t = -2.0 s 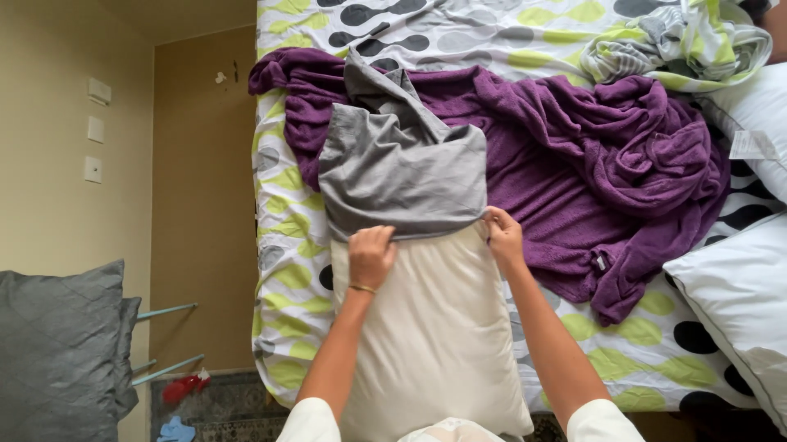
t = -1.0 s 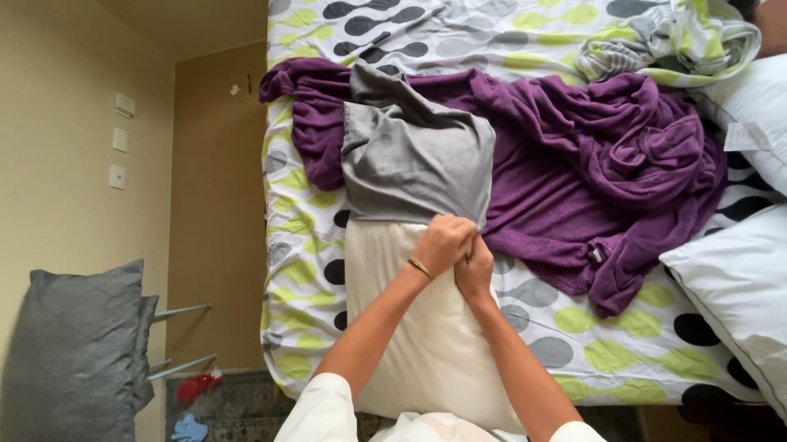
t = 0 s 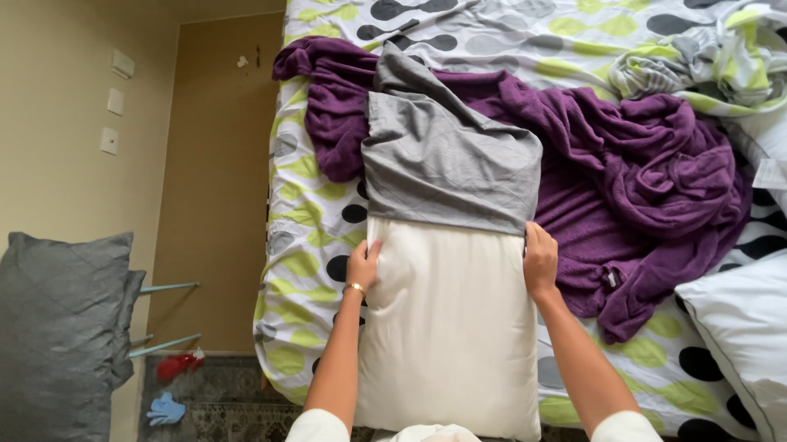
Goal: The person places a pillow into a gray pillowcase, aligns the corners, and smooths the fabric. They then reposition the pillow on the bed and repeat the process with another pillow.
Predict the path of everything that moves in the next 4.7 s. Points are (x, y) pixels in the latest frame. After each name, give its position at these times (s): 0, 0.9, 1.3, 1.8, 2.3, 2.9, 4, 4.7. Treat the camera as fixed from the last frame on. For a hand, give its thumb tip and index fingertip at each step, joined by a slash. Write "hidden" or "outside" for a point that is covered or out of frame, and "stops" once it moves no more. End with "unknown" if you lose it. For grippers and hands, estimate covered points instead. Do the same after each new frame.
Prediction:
cream pillow: (450, 295) (431, 298) (422, 291) (437, 286) (436, 281) (424, 291) (408, 300) (397, 287)
gray pillowcase: (450, 157) (419, 163) (414, 155) (427, 150) (429, 145) (418, 165) (389, 152) (386, 146)
left hand: (379, 243)/(377, 254) (375, 257)/(380, 252) (352, 224)/(346, 209) (355, 247)/(357, 250) (362, 217)/(358, 225) (345, 227)/(359, 230) (429, 222)/(423, 228) (372, 210)/(377, 208)
right hand: (523, 239)/(522, 219) (380, 241)/(378, 241) (438, 236)/(439, 224) (518, 217)/(514, 210) (516, 227)/(512, 221) (489, 245)/(504, 241) (430, 204)/(436, 187) (430, 207)/(422, 206)

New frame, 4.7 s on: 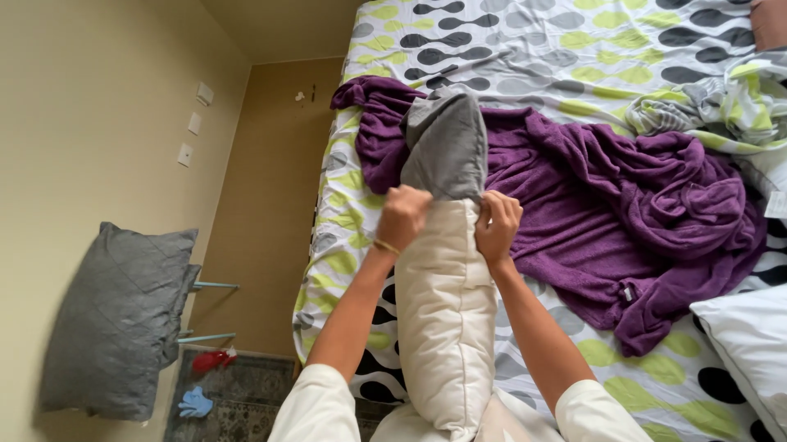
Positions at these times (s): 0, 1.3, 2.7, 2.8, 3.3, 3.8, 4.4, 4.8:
cream pillow: (445, 270) (454, 297) (449, 293) (451, 292) (461, 276) (452, 262) (446, 271) (443, 263)
gray pillowcase: (448, 147) (444, 181) (454, 176) (458, 176) (472, 155) (449, 158) stops
left hand: (427, 204)/(432, 202) (441, 259)/(440, 265) (440, 237)/(444, 233) (443, 242)/(442, 235) (426, 260)/(426, 274) (473, 281)/(466, 293) (380, 226)/(369, 215) (377, 204)/(381, 200)
right hand: (482, 200)/(476, 197) (481, 251)/(475, 254) (468, 275)/(470, 264) (468, 271)/(488, 248) (487, 274)/(487, 262) (512, 274)/(517, 267) (493, 225)/(498, 214) (499, 226)/(494, 225)

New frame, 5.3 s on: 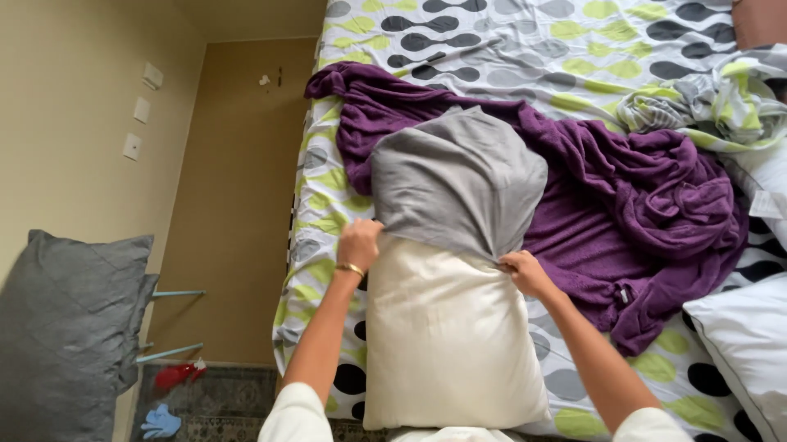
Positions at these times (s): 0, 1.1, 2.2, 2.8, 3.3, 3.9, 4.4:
cream pillow: (448, 292) (459, 303) (469, 298) (476, 303) (469, 295) (473, 298) (513, 305)
gray pillowcase: (457, 182) (456, 197) (478, 192) (487, 198) (478, 189) (490, 170) (543, 166)
left hand: (373, 238)/(385, 233) (386, 277)/(396, 277) (409, 247)/(411, 237) (442, 275)/(447, 276) (419, 257)/(403, 238) (477, 254)/(464, 250) (553, 274)/(529, 266)
right hand: (505, 267)/(497, 260) (511, 248)/(504, 238) (547, 284)/(545, 284) (549, 287)/(546, 277) (539, 282)/(538, 280) (509, 285)/(524, 270) (552, 273)/(556, 262)

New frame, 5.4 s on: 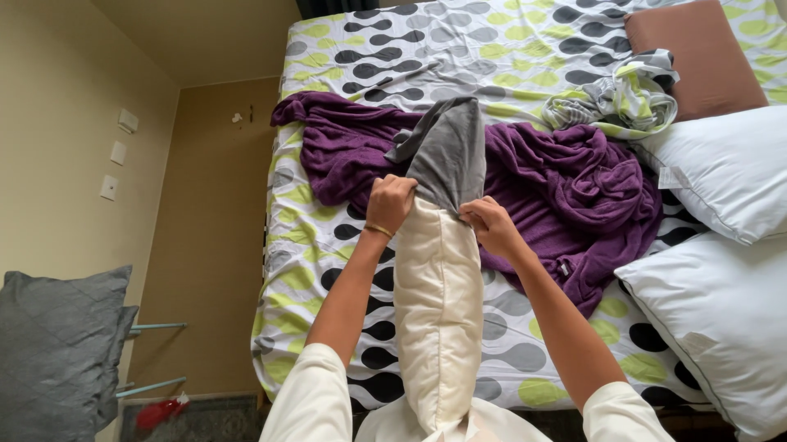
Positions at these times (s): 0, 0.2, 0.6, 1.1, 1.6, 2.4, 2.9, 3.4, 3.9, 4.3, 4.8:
cream pillow: (440, 270) (446, 272) (434, 279) (426, 293) (436, 277) (384, 271) (403, 279) (404, 277) (412, 285) (420, 290) (420, 292)
gray pillowcase: (448, 153) (446, 154) (458, 174) (452, 188) (456, 168) (350, 159) (379, 190) (371, 185) (386, 198) (403, 205) (403, 206)
left hand: (413, 188)/(416, 183) (416, 207)/(423, 206) (420, 215)/(427, 214) (416, 225)/(426, 224) (414, 245)/(396, 241) (446, 251)/(443, 269) (419, 264)/(416, 266) (350, 241)/(357, 236) (374, 269)/(385, 264) (384, 279)/(397, 275) (379, 280)/(390, 278)
right hand: (467, 214)/(460, 212) (480, 205)/(473, 202) (469, 261)/(464, 260) (460, 280)/(453, 280) (472, 234)/(468, 231) (462, 252)/(452, 247) (456, 260)/(465, 253) (446, 233)/(439, 232) (465, 242)/(458, 242) (471, 249)/(462, 245) (469, 260)/(462, 257)

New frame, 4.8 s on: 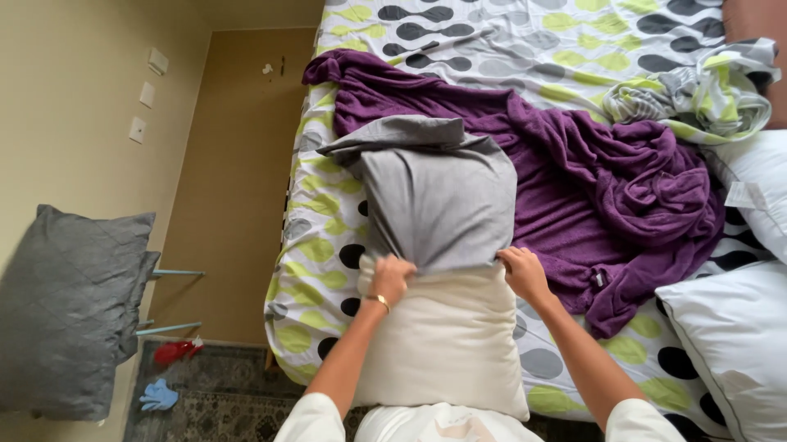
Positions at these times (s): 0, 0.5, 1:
left hand: (402, 269)/(414, 269) (393, 254)/(403, 252) (408, 277)/(412, 276)
right hand: (499, 263)/(493, 258) (477, 292)/(471, 292) (497, 270)/(487, 267)

